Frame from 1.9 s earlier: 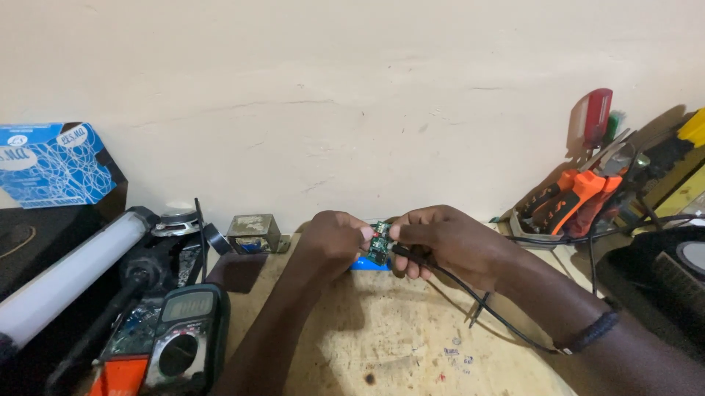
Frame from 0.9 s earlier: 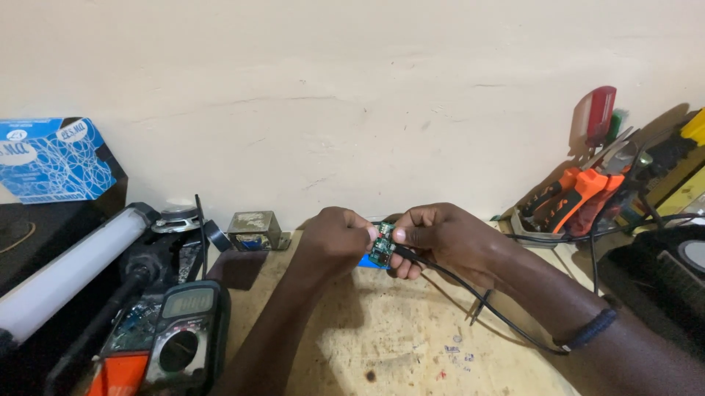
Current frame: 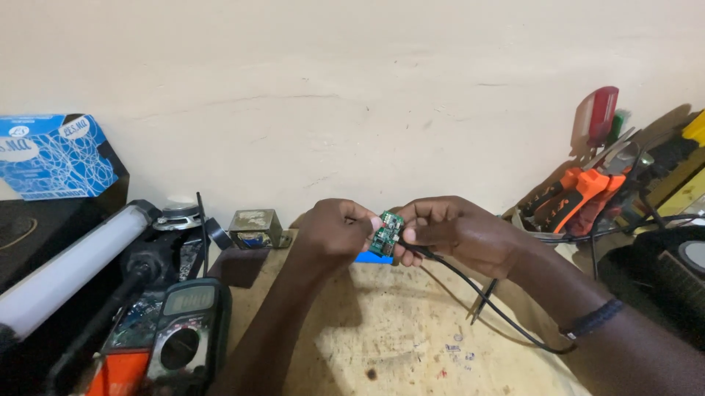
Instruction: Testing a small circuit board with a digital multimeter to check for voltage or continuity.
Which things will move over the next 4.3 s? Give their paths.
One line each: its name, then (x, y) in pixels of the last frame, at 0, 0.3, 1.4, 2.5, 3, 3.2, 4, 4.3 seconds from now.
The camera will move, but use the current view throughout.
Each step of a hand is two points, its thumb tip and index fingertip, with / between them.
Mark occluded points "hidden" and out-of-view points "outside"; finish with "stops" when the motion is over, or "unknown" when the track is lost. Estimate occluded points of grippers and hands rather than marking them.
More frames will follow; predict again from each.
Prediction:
small green circuit board: (387, 234) (389, 235) (392, 239) (394, 237) (392, 232) (389, 229) (375, 213) (378, 213)
black USB cable: (485, 298) (478, 304) (484, 300) (487, 299) (480, 304) (478, 304) (469, 304) (470, 302)
left hand: (371, 220)/(378, 227) (374, 219)/(382, 225) (374, 223)/(384, 226) (376, 222)/(384, 224) (379, 227)/(384, 218) (372, 224)/(382, 217) (360, 197)/(369, 199) (365, 207)/(371, 197)
right hand: (400, 234)/(387, 234) (404, 238)/(389, 230) (403, 237)/(388, 220) (404, 234)/(387, 216) (408, 232)/(391, 214) (408, 226)/(391, 213) (401, 240)/(395, 226) (401, 243)/(397, 225)

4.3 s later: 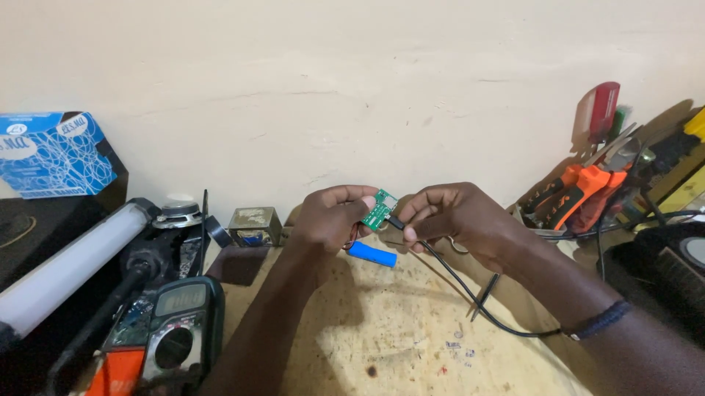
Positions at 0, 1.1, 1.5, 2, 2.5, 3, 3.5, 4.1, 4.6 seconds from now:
small green circuit board: (380, 210) (381, 213) (381, 211) (384, 222) (373, 225) stops
black USB cable: (473, 299) (475, 296) (477, 293) (483, 283) (481, 265) (482, 267) stops
left hand: (367, 204)/(373, 194) (373, 210)/(374, 199) (365, 195)/(373, 195) (385, 195)/(388, 197) (374, 199)/(379, 201) (376, 201)/(382, 202) (379, 202)/(384, 205) (379, 194)/(386, 202) (381, 193)/(387, 200)
right hand: (403, 240)/(399, 223) (405, 240)/(398, 223) (412, 233)/(402, 221) (417, 224)/(403, 221) (406, 218)/(390, 209) (405, 218)/(389, 208) (405, 221)/(389, 211) (416, 211)/(401, 212) (411, 216)/(399, 218)

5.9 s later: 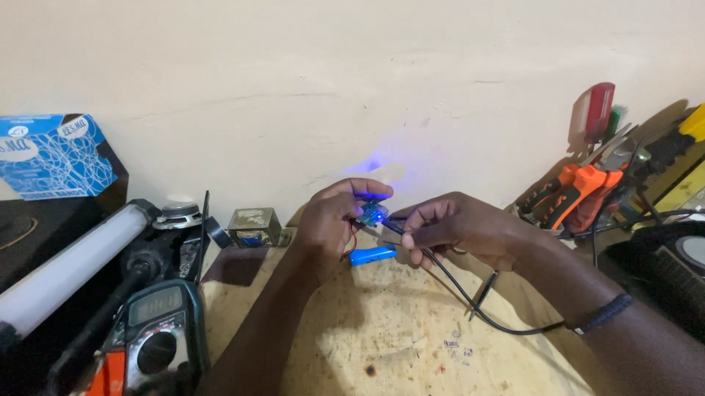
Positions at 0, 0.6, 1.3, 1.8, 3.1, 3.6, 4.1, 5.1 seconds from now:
right hand: (404, 243)/(402, 248) (401, 221)/(393, 240) (401, 213)/(393, 238) stops

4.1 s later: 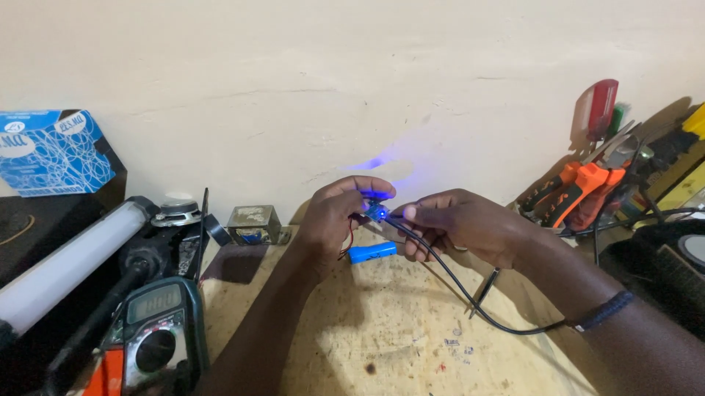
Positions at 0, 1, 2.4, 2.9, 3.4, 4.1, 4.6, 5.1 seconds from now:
small green circuit board: (376, 211) (375, 211) (379, 215) (378, 217) (376, 227) (379, 234) stops
black USB cable: (468, 297) (467, 297) (474, 295) (482, 281) (478, 271) (478, 280) stops
left hand: (365, 210)/(393, 187) (364, 210)/(390, 186) (371, 205)/(391, 189) (381, 192)/(385, 196) (379, 199)/(384, 209) (386, 208)/(384, 217) stops
right hand: (399, 213)/(391, 237) (403, 211)/(394, 235) (398, 233)/(397, 237) (401, 219)/(396, 240) (404, 215)/(397, 213) (401, 230)/(390, 211) stops

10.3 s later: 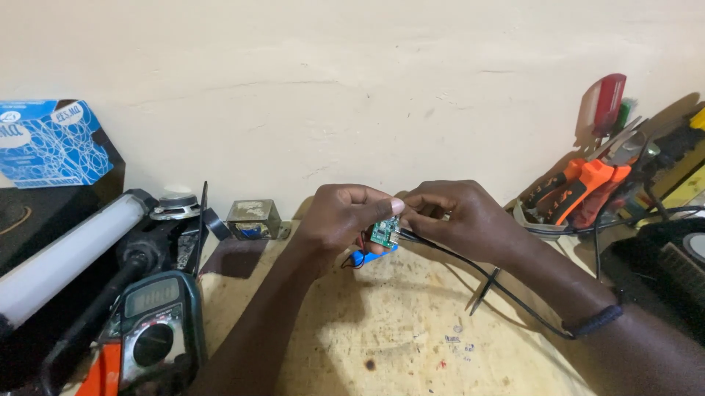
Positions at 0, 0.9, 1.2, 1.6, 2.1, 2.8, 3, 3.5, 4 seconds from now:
small green circuit board: (386, 231) (376, 220) (363, 207) (367, 208) (397, 208) (405, 212) (404, 216) (398, 215) (411, 206)
black USB cable: (486, 274) (486, 281) (489, 276) (476, 294) stops
left hand: (397, 205)/(396, 209) (384, 187)/(387, 195) (365, 179)/(368, 186) (374, 175)/(375, 189) (387, 190)/(397, 187) (387, 211)/(391, 213) (390, 212)/(392, 219) (383, 209)/(383, 226) (357, 203)/(342, 217)
right hand: (403, 221)/(393, 210) (406, 222)/(394, 230) (415, 213)/(414, 227) (411, 213)/(408, 212) (404, 211)/(396, 192) (405, 210)/(398, 194) (405, 214)/(398, 197) (400, 212)/(395, 196) (416, 206)/(411, 188)

